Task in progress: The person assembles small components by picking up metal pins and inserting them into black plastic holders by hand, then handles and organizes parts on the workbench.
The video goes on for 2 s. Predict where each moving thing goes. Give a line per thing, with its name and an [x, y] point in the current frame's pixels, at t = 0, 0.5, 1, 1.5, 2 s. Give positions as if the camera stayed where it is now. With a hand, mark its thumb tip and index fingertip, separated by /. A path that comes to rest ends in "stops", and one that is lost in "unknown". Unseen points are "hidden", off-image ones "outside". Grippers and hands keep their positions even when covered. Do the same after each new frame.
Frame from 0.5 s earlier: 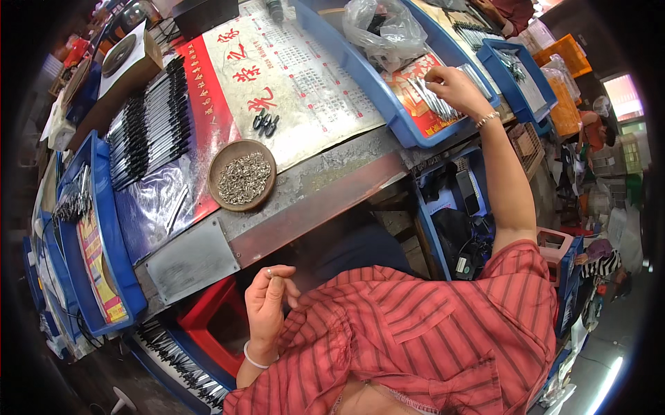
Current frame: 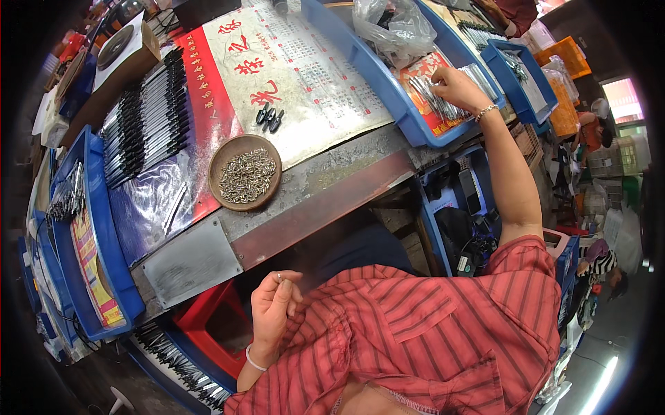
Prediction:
bunch of clear pen barrels: [432, 98] [421, 91] [413, 87] [422, 57] [321, 92]
right hand: [434, 87]/[436, 83] [423, 99]/[425, 80] [411, 102]/[422, 87] [419, 62]/[415, 58] [317, 89]/[316, 82]

